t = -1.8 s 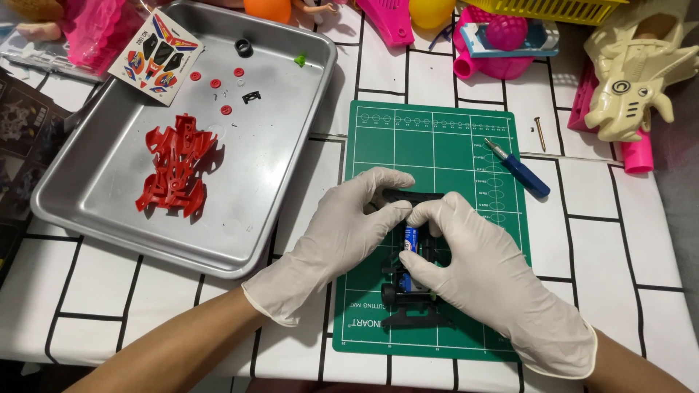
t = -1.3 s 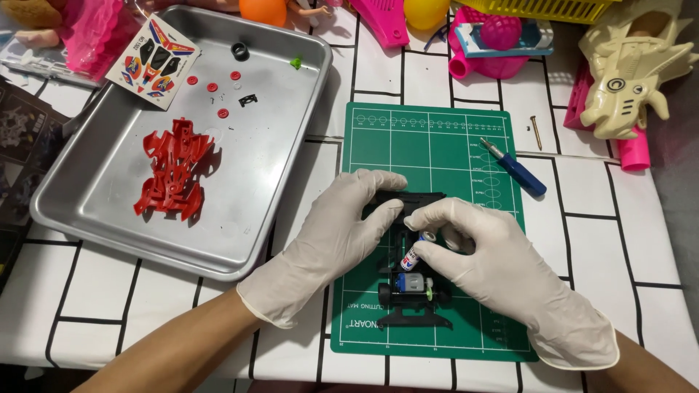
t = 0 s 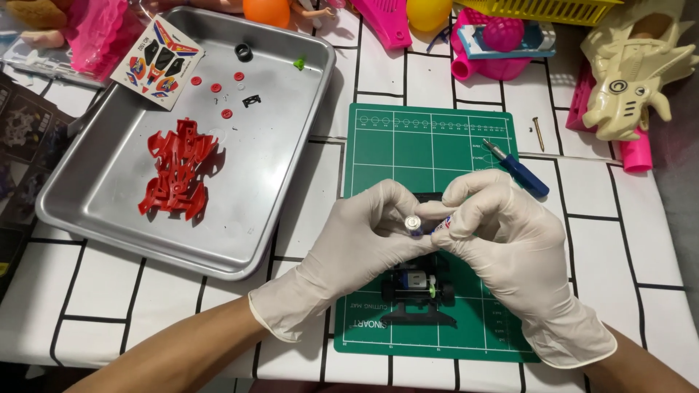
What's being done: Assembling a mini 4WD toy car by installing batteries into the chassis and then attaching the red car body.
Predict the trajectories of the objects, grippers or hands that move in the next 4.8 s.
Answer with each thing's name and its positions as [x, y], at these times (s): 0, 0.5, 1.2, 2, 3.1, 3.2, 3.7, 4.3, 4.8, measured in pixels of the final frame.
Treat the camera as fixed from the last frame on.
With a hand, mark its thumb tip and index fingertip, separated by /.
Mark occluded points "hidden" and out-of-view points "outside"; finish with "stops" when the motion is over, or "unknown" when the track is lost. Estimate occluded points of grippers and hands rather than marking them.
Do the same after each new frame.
black toy car chassis: [417, 271] [417, 271] [417, 271] [417, 271] [425, 247] [427, 245] [431, 252] [441, 260] [440, 264]
blue and silver AA battery: [413, 225] [346, 155] [285, 148] [233, 131] stops
blue and silver AA battery: [443, 226] [375, 149] [295, 150] [236, 150] stops
black rubber tire: [244, 52] [244, 52] [244, 52] [245, 54] [383, 193] [382, 198] [398, 209] [408, 223] [408, 228]
left hand: [441, 241]/[412, 228] [371, 179]/[366, 142] [284, 163]/[276, 155] [231, 72]/[244, 48] [382, 212]/[384, 180] [379, 216]/[382, 188] [394, 229]/[396, 198] [400, 240]/[402, 210] [401, 248]/[398, 217]
right hand: [437, 240]/[460, 233] [465, 208]/[461, 181] [466, 212]/[457, 186] [468, 212]/[459, 188] [431, 217]/[438, 190] [433, 215]/[437, 188] [424, 225]/[434, 196] [420, 232]/[424, 194] [417, 233]/[420, 201]

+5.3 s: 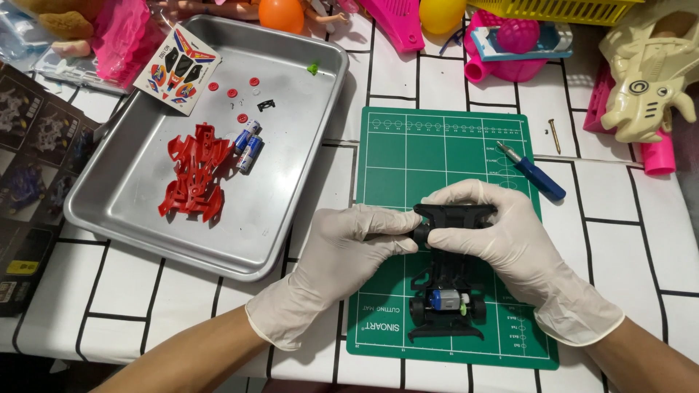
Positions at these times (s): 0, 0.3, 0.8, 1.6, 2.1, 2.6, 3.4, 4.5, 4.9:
black toy car chassis: [451, 269] [449, 269] [447, 265] [451, 273] [452, 268] [454, 266] [449, 270] [434, 267] [441, 275]
black rubber tire: [421, 234] [422, 234] [421, 224] [427, 237] [425, 230] [424, 231] [419, 233] [402, 222] [402, 222]
left hand: [414, 252]/[412, 223] [418, 250]/[413, 226] [416, 242]/[412, 209] [419, 251]/[413, 234] [419, 246]/[418, 224] [417, 244]/[415, 219] [413, 247]/[413, 223] [247, 123]/[238, 104] [187, 149]/[171, 122]
right hand: [427, 238]/[429, 207] [426, 238]/[430, 210] [431, 234]/[432, 202] [432, 244]/[434, 215] [430, 237]/[433, 208] [429, 232]/[429, 209] [426, 235]/[427, 215] [454, 205]/[438, 189] [455, 203]/[440, 177]

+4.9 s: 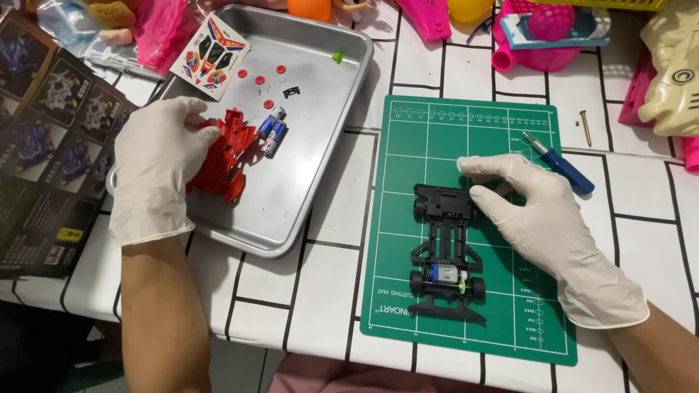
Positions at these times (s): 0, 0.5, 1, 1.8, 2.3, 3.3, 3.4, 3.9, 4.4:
black toy car chassis: [447, 250] [447, 250] [447, 250] [447, 250] [447, 250] [447, 250] [452, 257] [437, 265] [436, 259]
red toy car body: [224, 155] [275, 117] [456, 194] [476, 185] [451, 194] [462, 203] [467, 205] [462, 248] [462, 244]
left hand: [218, 133]/[204, 107] [245, 85]/[245, 65] [406, 215]/[428, 208] [417, 207]/[430, 168] [438, 214]/[450, 182] [442, 212]/[455, 186] [428, 199]/[431, 188] [424, 215]/[419, 178] [428, 201]/[425, 184]
right hand: [476, 193]/[462, 166] [503, 176]/[494, 142] [498, 193]/[479, 151] [495, 204]/[502, 139] [467, 259]/[494, 134] [476, 263]/[478, 156] [490, 261]/[484, 155] [502, 299]/[465, 212] [500, 308]/[470, 204]

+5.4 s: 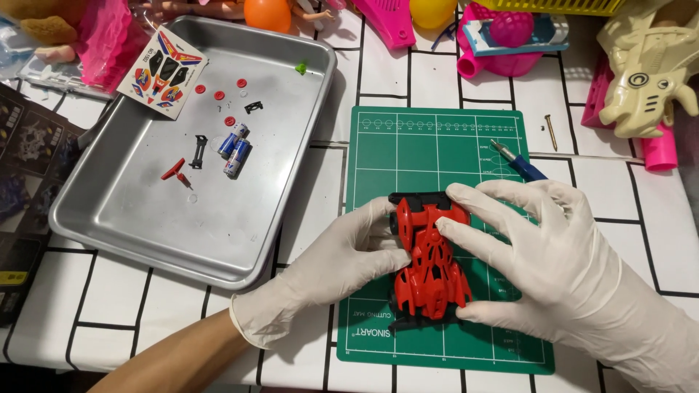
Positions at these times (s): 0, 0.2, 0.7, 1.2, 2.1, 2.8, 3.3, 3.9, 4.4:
black toy car chassis: [424, 265] [424, 265] [419, 265] [413, 267] [408, 273] [407, 277] [405, 266] [401, 262] [409, 250]
red toy car body: [429, 258] [430, 257] [425, 257] [421, 262] [417, 268] [411, 271] [410, 259] [405, 252] [412, 241]
left hand: [413, 256]/[424, 224] [410, 255]/[427, 218] [428, 271]/[421, 224] [426, 262]/[414, 225] [429, 268]/[409, 227] [424, 254]/[397, 236] [418, 242]/[406, 222] [412, 230]/[407, 218] [419, 248]/[378, 159]
right hand: [450, 310]/[443, 222] [448, 310]/[438, 224] [437, 307]/[432, 224] [441, 306]/[428, 228] [436, 320]/[429, 225] [426, 314]/[424, 225] [427, 313]/[423, 218] [421, 315]/[420, 214] [427, 300]/[423, 204]

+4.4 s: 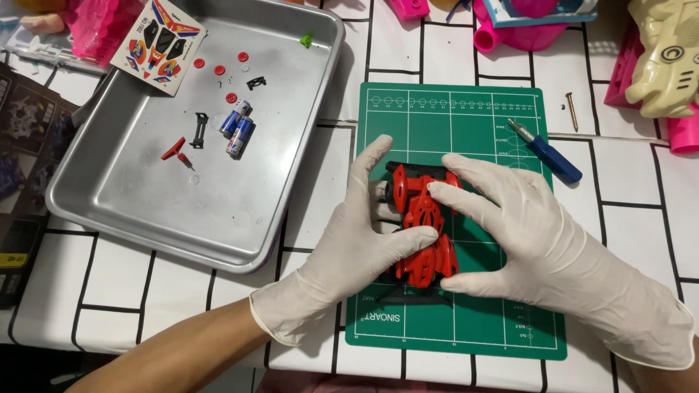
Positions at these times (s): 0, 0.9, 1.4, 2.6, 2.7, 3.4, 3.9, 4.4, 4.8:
small black plastic clip: [256, 83] [256, 83] [256, 83] [262, 81] [261, 78] [456, 234] [461, 239] [444, 264] [425, 263]
left hand: [431, 234]/[388, 139] [416, 276]/[418, 191] [416, 271]/[415, 192] [248, 80]/[252, 84] [226, 81]/[245, 87] [439, 247]/[445, 214] [448, 255]/[453, 231] [434, 261]/[450, 216] [437, 247]/[436, 178]
right hand: [437, 286]/[436, 187] [444, 279]/[428, 187] [442, 281]/[431, 186] [436, 271]/[427, 196] [436, 269]/[428, 194] [461, 245]/[476, 223] [474, 231]/[473, 231] [447, 276]/[433, 273] [430, 270]/[417, 247]

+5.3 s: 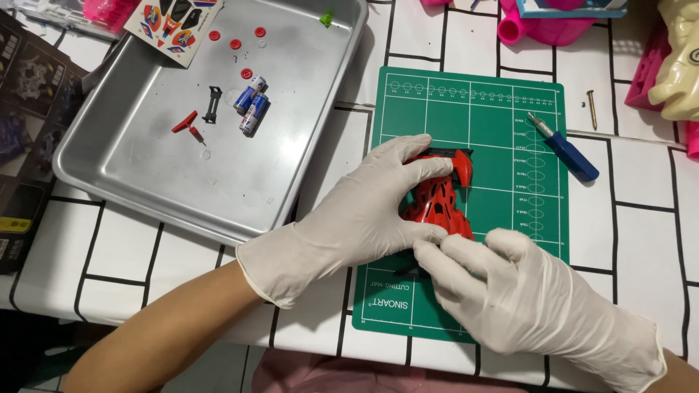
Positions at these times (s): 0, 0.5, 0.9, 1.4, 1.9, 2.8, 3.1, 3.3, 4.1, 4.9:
left hand: [441, 239]/[451, 166] [440, 240]/[451, 165] [439, 232]/[450, 167] [448, 240]/[450, 165] [452, 241]/[451, 166] [449, 232]/[453, 174] [445, 230]/[453, 171] [437, 203]/[451, 148] [193, 105]/[191, 99] [212, 103]/[219, 90]
right hand: [444, 280]/[441, 272] [444, 285]/[438, 271] [445, 278]/[442, 275] [445, 250]/[451, 264] [448, 251]/[461, 272] [444, 263]/[455, 254] [445, 262]/[463, 252] [477, 223]/[483, 211] [498, 205]/[497, 166] [469, 250]/[457, 221]

